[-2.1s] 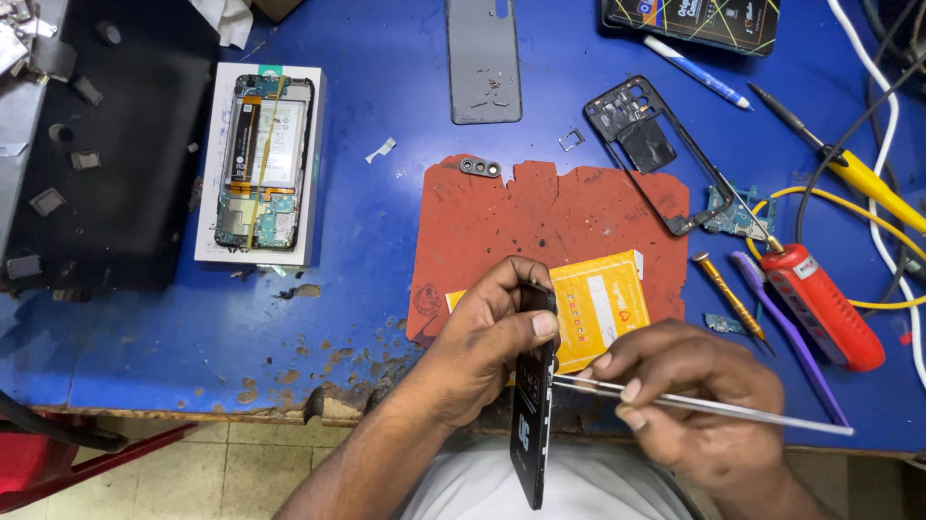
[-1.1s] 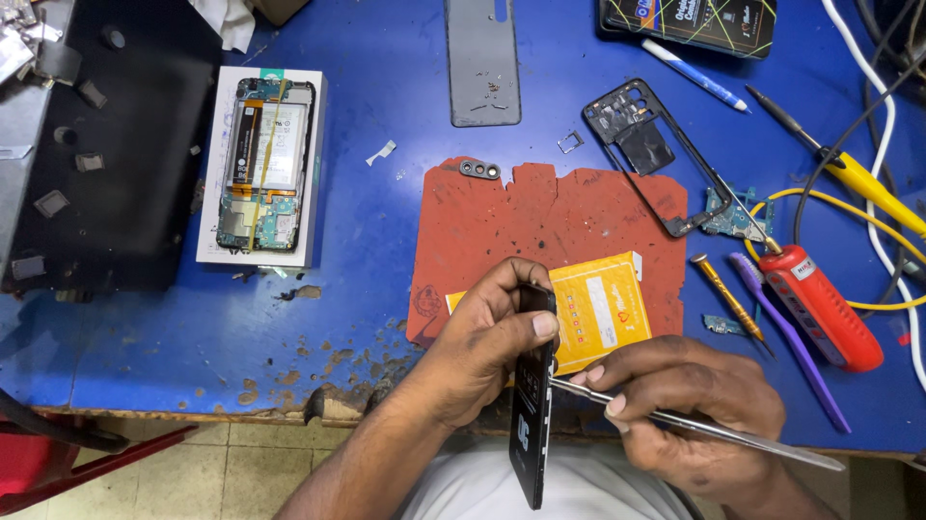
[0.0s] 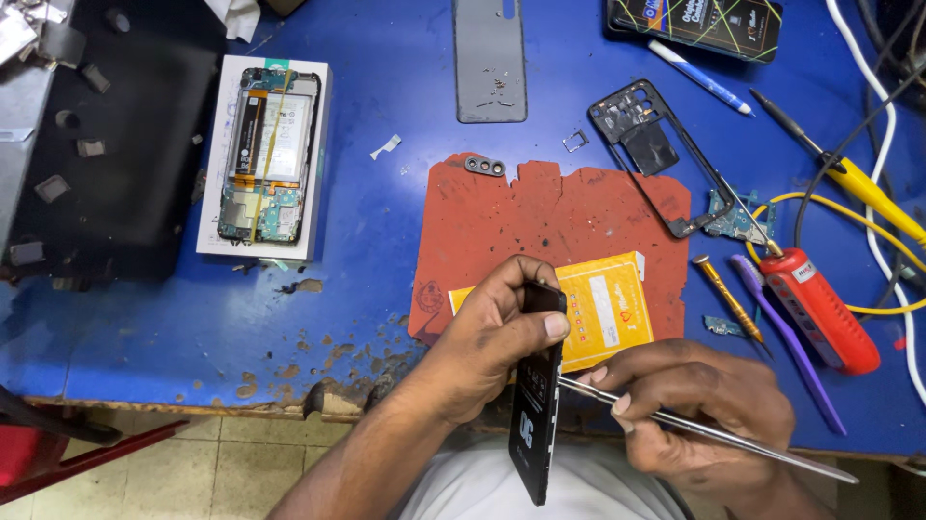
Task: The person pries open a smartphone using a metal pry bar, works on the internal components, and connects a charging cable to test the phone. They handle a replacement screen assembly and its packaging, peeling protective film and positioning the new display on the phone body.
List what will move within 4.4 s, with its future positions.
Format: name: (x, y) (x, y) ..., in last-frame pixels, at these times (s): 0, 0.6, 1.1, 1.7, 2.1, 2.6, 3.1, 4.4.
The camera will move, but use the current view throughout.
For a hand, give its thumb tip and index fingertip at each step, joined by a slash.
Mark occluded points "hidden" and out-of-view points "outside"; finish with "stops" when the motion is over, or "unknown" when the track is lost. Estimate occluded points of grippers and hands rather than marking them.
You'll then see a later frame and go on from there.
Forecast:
black smartphone with printed screen film: (538, 393) (537, 395) (537, 396) (537, 394) (537, 394) (538, 396) (543, 388) (525, 337)
metal tweezers: (706, 430) (707, 430) (704, 429) (702, 429) (701, 429) (702, 430) (823, 365) (640, 303)
left hand: (557, 321)/(557, 289) (560, 321)/(558, 289) (559, 321)/(556, 291) (562, 320)/(559, 290) (563, 321)/(559, 291) (563, 321)/(559, 291) (561, 309)/(549, 278) (481, 299)/(486, 268)
right hand: (624, 405)/(630, 397) (623, 409)/(629, 400) (622, 411)/(633, 398) (621, 414)/(632, 399) (619, 417)/(631, 402) (620, 414)/(633, 402) (748, 353)/(761, 331) (554, 381)/(542, 346)

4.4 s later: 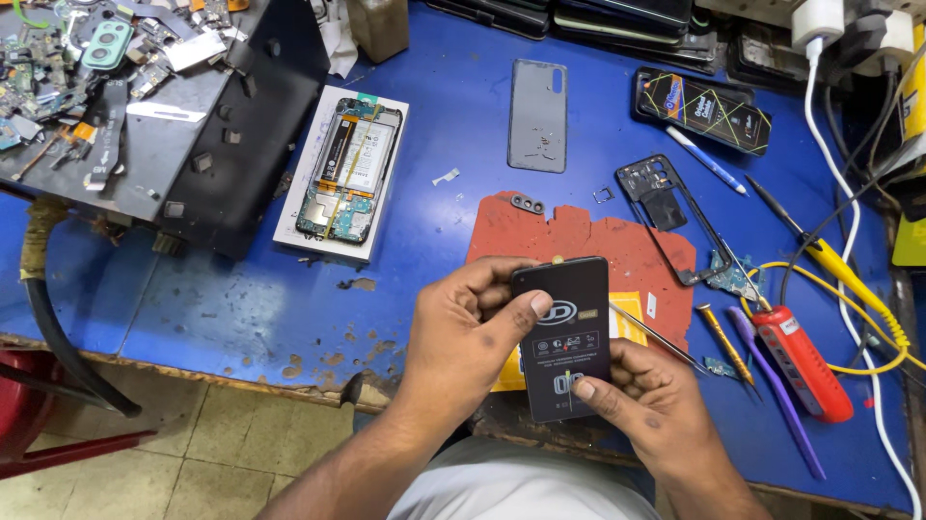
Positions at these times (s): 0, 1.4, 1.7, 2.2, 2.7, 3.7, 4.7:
black smartphone with printed screen film: (566, 341) (602, 307) (599, 314) (574, 303) (536, 313) (540, 308) (510, 463)
white charging cables: hidden outside (24, 385) (136, 383) (126, 383) (135, 384) hidden
left hand: (543, 296)/(545, 274) outside (97, 358)/(90, 339) (282, 427)/(309, 431) (417, 392)/(421, 377) (445, 378)/(432, 377) (387, 428)/(413, 392)
right hand: (582, 388)/(571, 358) (561, 333)/(573, 284) (565, 327)/(577, 285) (548, 330)/(550, 290) (529, 352)/(521, 331) (541, 335)/(523, 327) (528, 488)/(526, 454)

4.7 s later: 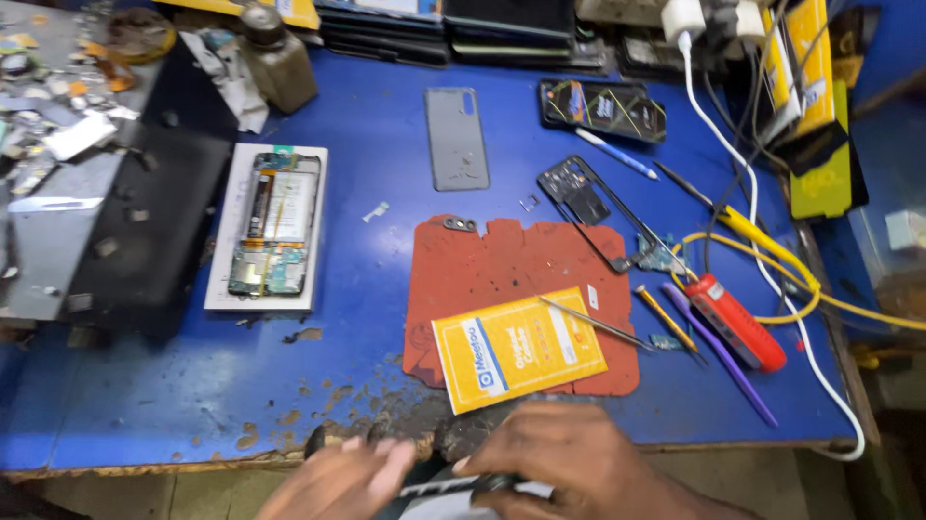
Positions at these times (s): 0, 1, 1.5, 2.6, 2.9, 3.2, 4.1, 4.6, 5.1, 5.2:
black smartphone with printed screen film: (470, 485) (477, 509) outside outside outside outside outside stops
metal tweezers: (596, 322) (690, 340) (635, 407) outside outside outside outside outside outside outside
left hand: (364, 474)/(384, 432) (488, 514)/(504, 472) outside/(503, 481) outside/(504, 485) outside/(507, 481) outside/(508, 486) outside/(509, 510) outside/(507, 507) outside/(512, 500) outside/(513, 497)
right hand: (491, 506)/(484, 473) (662, 344)/(674, 337) (611, 429)/(615, 408) outside/(552, 512) outside/(553, 513) outside outside outside/(555, 519) stops

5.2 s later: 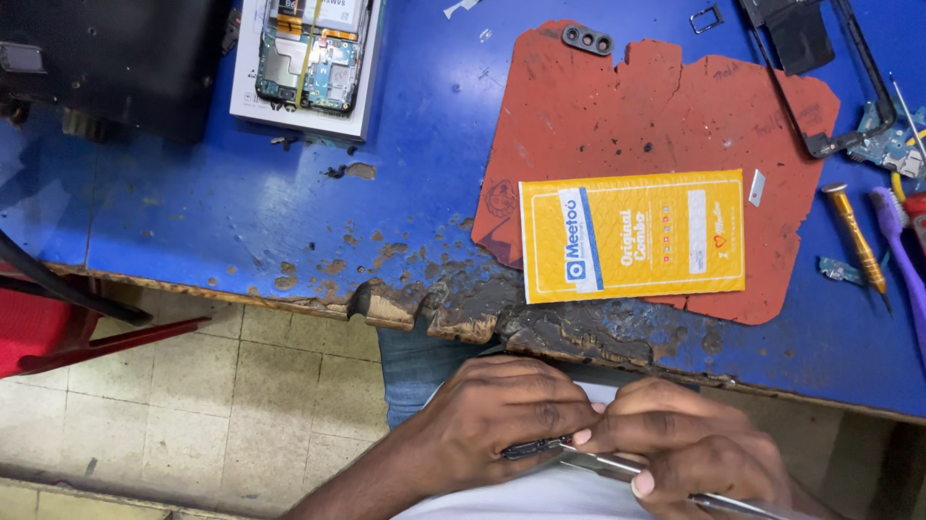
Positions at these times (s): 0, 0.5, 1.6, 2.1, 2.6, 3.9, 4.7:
metal tweezers: (680, 490) (650, 493) (667, 489) (612, 475) (610, 482) (691, 494) (706, 501)
left hand: (556, 455)/(586, 419) (563, 465)/(583, 427) (568, 464)/(591, 434) (560, 464)/(585, 427) (561, 465)/(588, 429) (559, 475)/(575, 436) (561, 470)/(586, 431)
right hand: (636, 495)/(650, 471) (624, 500)/(633, 478) (637, 500)/(655, 473) (634, 507)/(627, 480) (665, 519)/(640, 492) (623, 496)/(636, 477) (643, 497)/(657, 479)

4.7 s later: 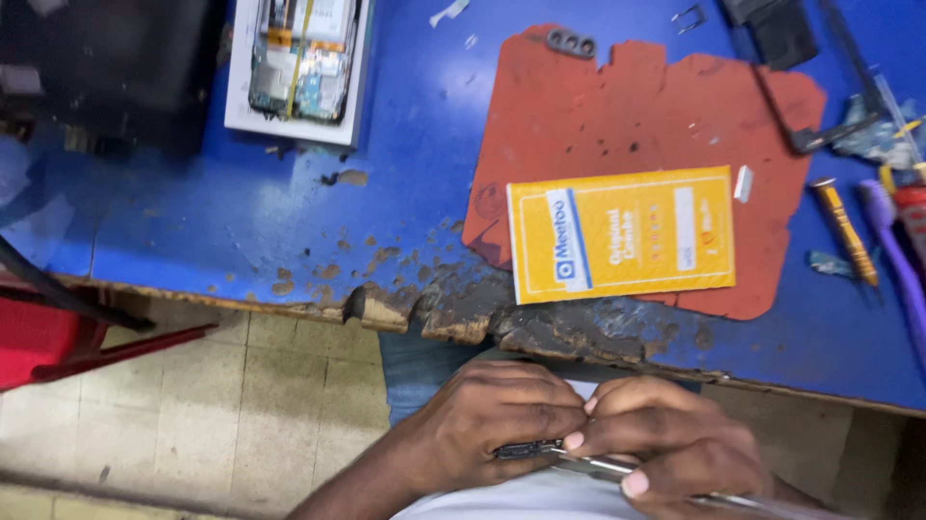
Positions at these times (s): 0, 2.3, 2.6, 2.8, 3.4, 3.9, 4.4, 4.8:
black smartphone with printed screen film: (525, 451) hidden hidden (616, 361) (631, 284) (703, 242) (720, 258) (727, 281)
metal tweezers: (687, 494) (757, 251) (768, 246) stops
white charging cables: hidden hidden hidden hidden outside outside outside (76, 300)
right hand: (629, 491)/(640, 473) (824, 285)/(831, 259) (777, 445)/(802, 355) (669, 394)/(668, 335) (811, 295)/(796, 197) (660, 303)/(665, 252) (691, 288)/(696, 248) (684, 338)/(685, 287)

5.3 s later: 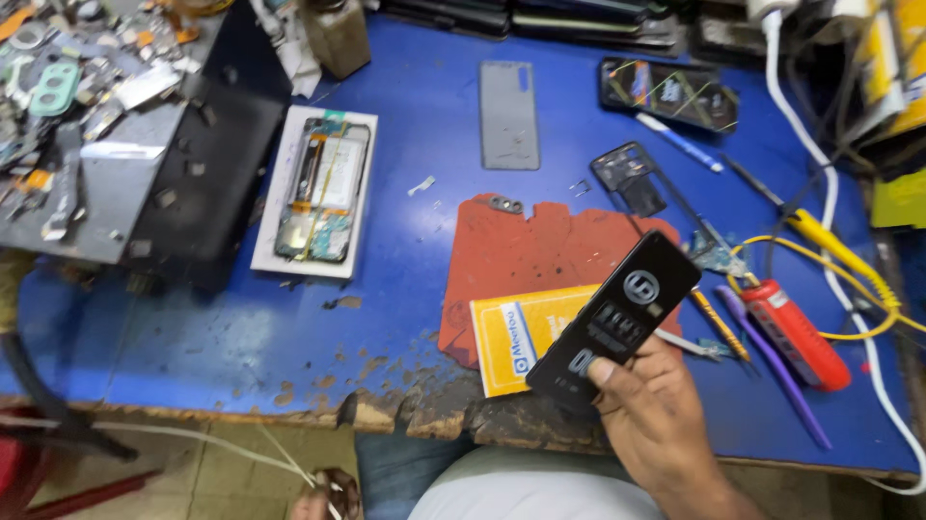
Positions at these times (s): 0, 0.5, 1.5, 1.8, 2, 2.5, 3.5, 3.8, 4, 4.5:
black smartphone with printed screen film: (613, 321) (569, 323) (534, 334) (545, 329) (555, 335) (563, 335) (520, 362) (507, 357) (507, 361) (505, 373)
white charging cables: (174, 432) (145, 442) (138, 441) (157, 443) (198, 441) (179, 432) (206, 438) (208, 436) (207, 437) (221, 448)
left hand: (325, 436)/(353, 436) (433, 442)/(424, 425) (471, 413)/(454, 412) (472, 409)/(449, 406) (471, 411)/(448, 411) (472, 415)/(459, 409) (474, 402)/(472, 386) (465, 402)/(464, 391) (465, 405)/(465, 393) (458, 391)/(465, 390)
right hand: (600, 368)/(587, 338) (563, 365)/(552, 335) (539, 360)/(521, 340) (534, 361)/(521, 339) (536, 371)/(530, 339) (538, 376)/(531, 348) (504, 412)/(496, 379) (536, 373)/(515, 349) (536, 374)/(518, 356) (531, 387)/(512, 364)

